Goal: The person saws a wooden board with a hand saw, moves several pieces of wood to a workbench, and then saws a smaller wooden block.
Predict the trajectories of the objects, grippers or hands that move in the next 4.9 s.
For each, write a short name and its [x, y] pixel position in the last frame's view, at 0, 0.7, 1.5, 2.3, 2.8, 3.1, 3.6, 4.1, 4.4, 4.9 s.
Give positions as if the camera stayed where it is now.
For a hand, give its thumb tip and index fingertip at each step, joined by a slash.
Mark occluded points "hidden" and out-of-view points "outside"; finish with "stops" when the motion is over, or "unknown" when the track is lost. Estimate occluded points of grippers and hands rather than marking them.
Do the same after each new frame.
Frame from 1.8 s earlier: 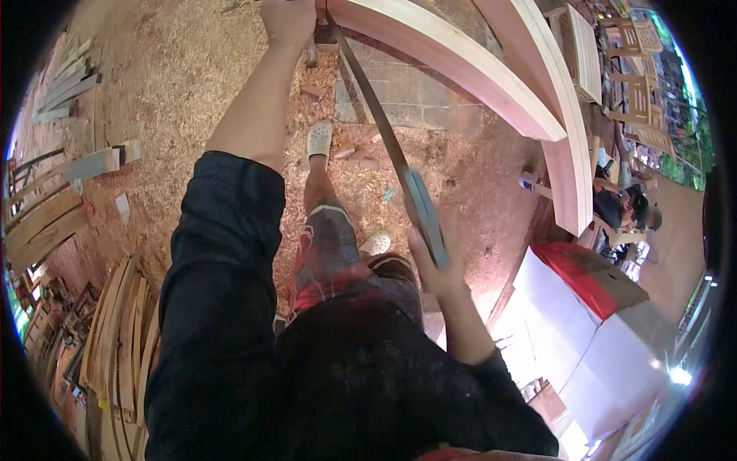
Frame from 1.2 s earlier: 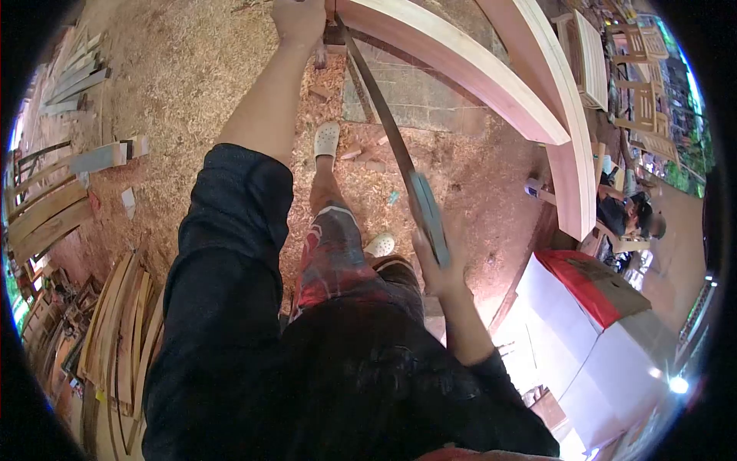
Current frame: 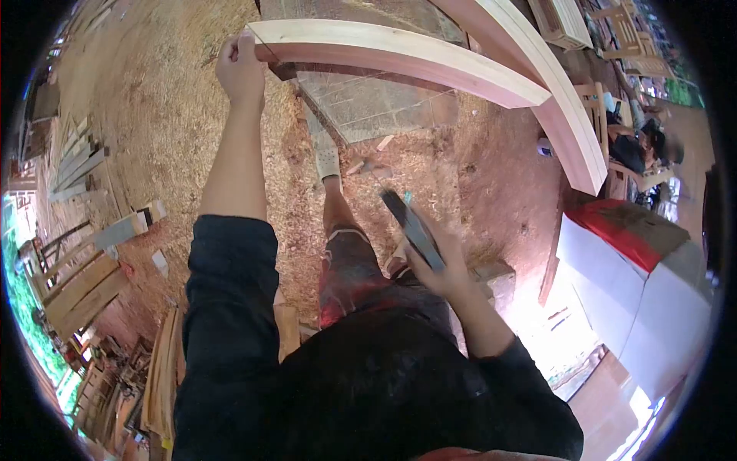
hand saw: [374, 184] [381, 186] [277, 61] [271, 57] outside outside outside outside outside outside
pale curved wooden board: [403, 55] [405, 55] [385, 72] stops
small wood offcut: [258, 46] [250, 48] [275, 57] [281, 64] [280, 90] [258, 104] [226, 126] stops
left hand: [246, 36]/[253, 40] [247, 37]/[251, 41] [239, 56]/[241, 50] [226, 56]/[235, 51] [219, 68]/[211, 67] [246, 109]/[245, 99] [244, 56]/[246, 32] [212, 83]/[212, 76] [263, 80]/[262, 70] [230, 13]/[233, 8]
right hand: [413, 251]/[417, 208] [426, 268]/[427, 224] [332, 142]/[331, 98] [325, 136]/[325, 96] [327, 42]/[343, 19] outside outside outside/[396, 3] outside outside

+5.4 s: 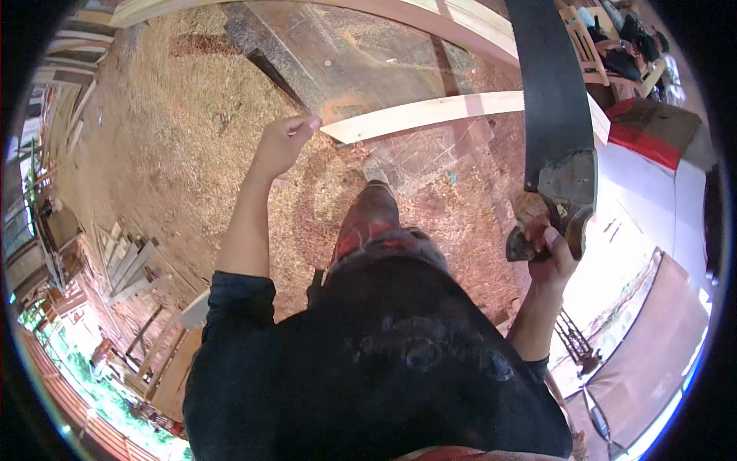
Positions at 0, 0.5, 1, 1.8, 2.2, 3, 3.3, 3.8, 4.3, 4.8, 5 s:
hand saw: [557, 115] [568, 138] [571, 163] [487, 345] [388, 335] [358, 197] [357, 179] [369, 179] [373, 176] [387, 188] [377, 181]
pale curved wooden board: [432, 112] [432, 112] [432, 112] [466, 129] [480, 127] [481, 149] [499, 145] stops
left hand: [317, 126]/[316, 121] [325, 126]/[322, 125] [323, 89]/[322, 84] [422, 174]/[441, 147] [441, 170]/[452, 151] [458, 182]/[466, 152] [460, 186]/[470, 149] [457, 178]/[470, 152] [449, 187]/[454, 164] [449, 186]/[457, 163] [449, 185]/[457, 159]
right hand: [552, 231]/[556, 196] [545, 240]/[546, 216] [534, 262]/[539, 237] [422, 363]/[422, 358] [327, 340]/[329, 332] [296, 176]/[318, 197] [302, 145]/[327, 175] [299, 142]/[321, 174] [298, 141]/[325, 169] [314, 150]/[342, 176] [307, 146]/[332, 175]

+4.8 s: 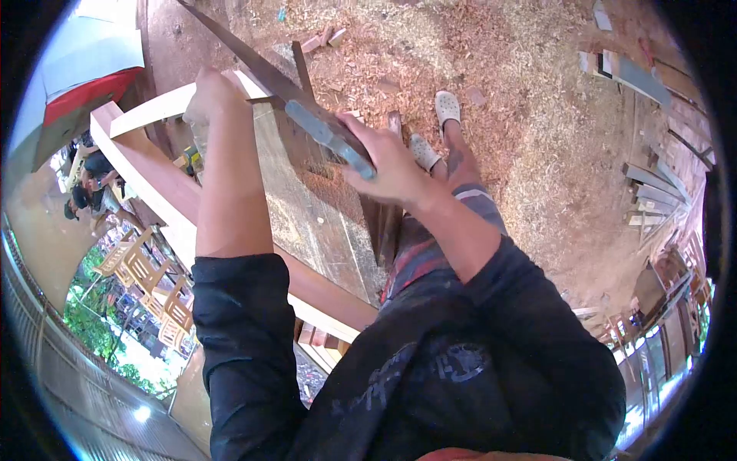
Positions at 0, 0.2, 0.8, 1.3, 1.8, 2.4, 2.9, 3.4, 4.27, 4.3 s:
hand saw: [280, 89] [293, 99] [292, 96] [390, 8] outside [200, 152] [263, 180] [263, 180] hidden hidden
pale curved wooden board: [179, 100] [177, 100] [177, 101] [185, 100] [165, 114] [351, 261] [469, 276] [506, 352] [488, 389] [487, 389]
left hand: [213, 71]/[208, 91] [213, 73]/[209, 96] [209, 64]/[206, 90] [215, 68]/[194, 109] [218, 114]/[202, 127] [454, 292]/[432, 293] [538, 318]/[517, 317] [564, 328]/[557, 326] [544, 360]/[541, 355] [542, 360]/[538, 355]
right hand: [353, 172]/[342, 116] [362, 179]/[352, 125] [359, 185]/[355, 129] [435, 83]/[440, 52] outside [298, 152]/[242, 125] [382, 257]/[391, 257] [454, 394]/[460, 383] [450, 420]/[454, 414] [450, 420]/[454, 414]

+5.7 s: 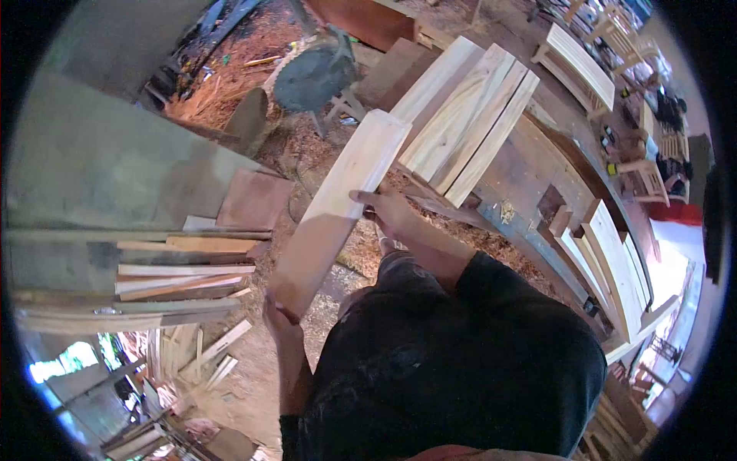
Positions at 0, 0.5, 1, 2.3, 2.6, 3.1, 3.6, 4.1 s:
pale curved wooden board: [336, 210] [414, 106] [431, 86] [437, 88] [434, 89] [454, 96] stops
left hand: [264, 291]/[273, 292] [356, 159]/[350, 163] [414, 100]/[404, 87] [431, 95]/[421, 80] [429, 100]/[429, 101] [429, 101]/[435, 74] [429, 166]/[439, 165] [416, 321]/[411, 319]
right hand: [354, 191]/[353, 186] [412, 205]/[409, 205] [392, 192]/[397, 193] [387, 164]/[386, 180] [375, 192]/[384, 208] [380, 221]/[386, 232] [316, 327]/[313, 326] [300, 330]/[295, 322]

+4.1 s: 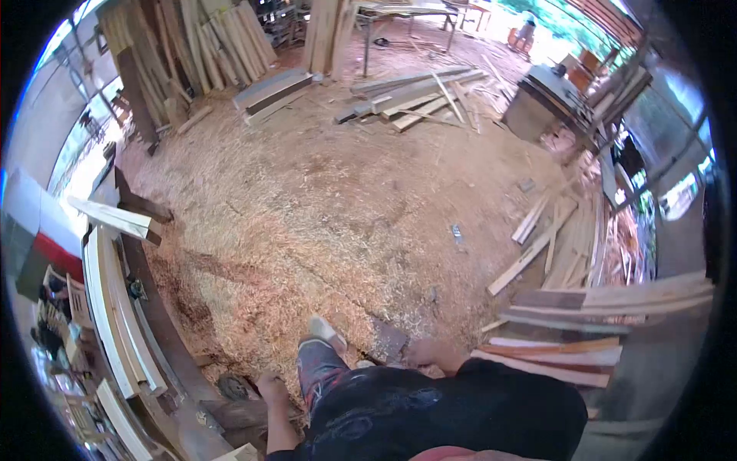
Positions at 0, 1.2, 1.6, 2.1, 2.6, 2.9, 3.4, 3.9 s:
left hand: [277, 377]/[281, 380] [219, 220]/[220, 228] [183, 183]/[184, 187] [118, 181]/[119, 183] [91, 201]/[91, 203] [90, 201]/[89, 208] [89, 226]/[86, 231] [92, 242]/[89, 246]
right hand: [408, 359]/[413, 363] [323, 152]/[325, 152] [232, 109]/[234, 112] [190, 140]/[195, 139] [152, 154]/[154, 153] [146, 155]/[148, 154] [128, 152]/[130, 153] [132, 153]/[135, 154]

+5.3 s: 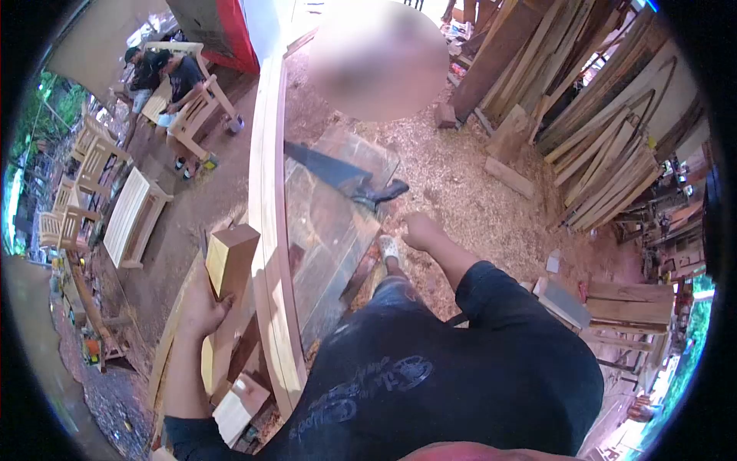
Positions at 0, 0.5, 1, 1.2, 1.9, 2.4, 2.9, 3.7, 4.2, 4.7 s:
hand saw: [342, 176] [342, 171] [492, 168] [522, 244] [531, 177] [454, 164] [412, 175] [413, 183] [413, 182] [416, 192]
yellowish wooden block: [227, 297] [308, 224] [335, 210] [336, 205] [342, 212] [364, 187] [367, 184] [365, 187] [364, 188] [360, 194]
left hand: [229, 297]/[210, 267] [334, 189]/[321, 154] [356, 167]/[339, 149] [359, 164]/[342, 147] [365, 174]/[353, 162] [374, 168]/[361, 161] [371, 135]/[366, 144] stops
right hand: [404, 235]/[406, 223] [376, 184]/[375, 182] [488, 198]/[496, 189] [513, 252]/[513, 257] [527, 205]/[529, 205] [467, 213]/[467, 208] [424, 224]/[433, 211] [428, 227]/[434, 215] [430, 227]/[435, 213] [435, 240]/[440, 224]

